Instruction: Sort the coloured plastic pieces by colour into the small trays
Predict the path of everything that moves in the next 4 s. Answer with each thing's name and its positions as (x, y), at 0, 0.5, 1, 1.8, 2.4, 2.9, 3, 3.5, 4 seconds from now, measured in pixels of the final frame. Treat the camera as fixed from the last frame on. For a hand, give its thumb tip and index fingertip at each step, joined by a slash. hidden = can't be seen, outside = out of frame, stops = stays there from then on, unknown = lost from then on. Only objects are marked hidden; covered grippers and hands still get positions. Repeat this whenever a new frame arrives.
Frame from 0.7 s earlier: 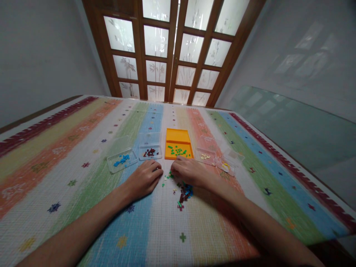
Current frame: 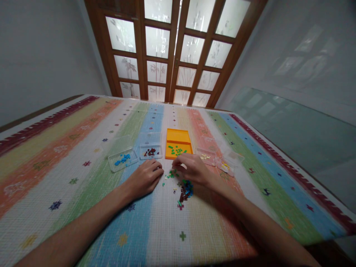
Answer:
small cream plastic piece: (166, 178) (166, 178) (166, 178) (166, 178) (166, 178) (164, 178) (164, 178) (163, 178) (191, 158)
right hand: (176, 166)/(174, 168) (197, 149)/(199, 150) (211, 154)/(210, 155) (210, 153)/(204, 152) (171, 174)/(170, 176) (168, 178)/(167, 178) (167, 178)/(167, 180) (166, 180)/(166, 182) (193, 161)/(191, 163)

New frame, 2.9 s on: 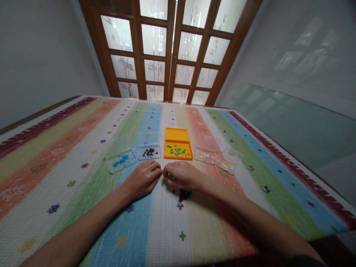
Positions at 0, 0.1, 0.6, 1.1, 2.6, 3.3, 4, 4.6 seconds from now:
small cream plastic piece: (164, 178) (163, 178) (162, 178) (189, 157) hidden hidden hidden hidden
left hand: (159, 175)/(161, 177) (159, 174)/(161, 177) (160, 174)/(161, 177) (160, 174)/(162, 176) (161, 174)/(162, 176) (160, 174)/(163, 176) (167, 177)/(177, 167) (162, 170)/(170, 163)
right hand: (167, 178)/(166, 178) (166, 178)/(166, 180) (165, 180)/(165, 181) (192, 160)/(190, 161) (180, 167)/(177, 166) (191, 169)/(188, 173) (185, 177)/(181, 179) (176, 190)/(171, 194)

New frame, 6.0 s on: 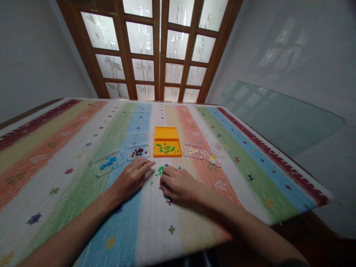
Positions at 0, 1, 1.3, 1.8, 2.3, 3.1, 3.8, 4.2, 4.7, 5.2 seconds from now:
small white plastic piece: (161, 186) (204, 161) (214, 155) hidden hidden hidden hidden hidden hidden hidden
left hand: (146, 169)/(158, 165) (149, 169)/(152, 162) (149, 169)/(152, 163) (145, 170)/(152, 166) (145, 170)/(152, 166) (153, 173)/(156, 169) (156, 177)/(161, 177) (153, 173)/(159, 173) stops
right hand: (162, 186)/(164, 186) (209, 154)/(209, 155) (215, 153)/(216, 155) (217, 155)/(212, 156) (191, 164)/(189, 166) (183, 170)/(185, 175) (174, 176)/(174, 180) (160, 179)/(165, 181) (182, 160)/(180, 161) (201, 150)/(199, 152)

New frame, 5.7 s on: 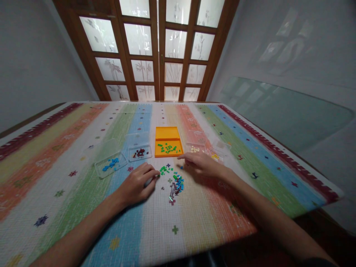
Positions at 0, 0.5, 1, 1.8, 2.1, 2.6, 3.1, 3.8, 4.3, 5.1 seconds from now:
left hand: (156, 178)/(161, 177) (166, 188)/(168, 191) (175, 191)/(173, 189) (170, 187)/(170, 186) (167, 187)/(172, 188) (170, 187)/(178, 183) (171, 186)/(174, 186) (171, 187)/(174, 189) (169, 187)/(175, 189) (168, 186)/(174, 189)
right hand: (186, 165)/(178, 162) (187, 167)/(183, 165) (190, 164)/(186, 164) (189, 166)/(184, 166) (189, 166)/(185, 167) (187, 168)/(185, 170) stops

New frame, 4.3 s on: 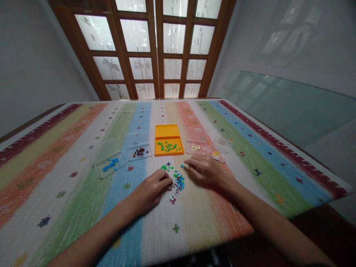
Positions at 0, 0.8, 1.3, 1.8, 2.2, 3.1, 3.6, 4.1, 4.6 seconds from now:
bunch of dark red plastic pieces: (171, 185) (170, 185) (168, 185) (167, 185) (167, 185) (138, 150) (140, 152) stops
left hand: (170, 186)/(175, 187) (168, 185)/(174, 187) (168, 185)/(170, 189) (165, 184)/(167, 190) (165, 185)/(167, 190) (141, 146)/(141, 147) (140, 146)/(141, 145) (133, 145)/(137, 140) (149, 156)/(152, 154)

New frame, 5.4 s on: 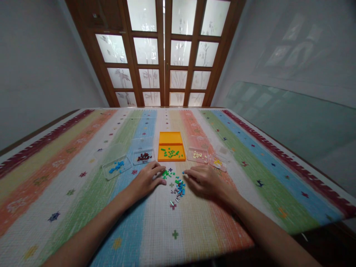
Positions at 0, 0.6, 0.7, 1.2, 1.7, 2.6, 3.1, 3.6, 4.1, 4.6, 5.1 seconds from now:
bunch of green plastic pieces: (165, 175) (165, 175) hidden hidden hidden hidden (154, 165) (168, 150) (169, 153) stops
left hand: (166, 179)/(168, 172) (161, 178)/(167, 180) (159, 179)/(166, 182) (157, 179)/(160, 186) (154, 180)/(159, 185) (150, 180)/(158, 184) (150, 167)/(156, 167) (166, 148)/(171, 148) (167, 148)/(172, 149) (159, 155)/(165, 154) (153, 182)/(157, 179)

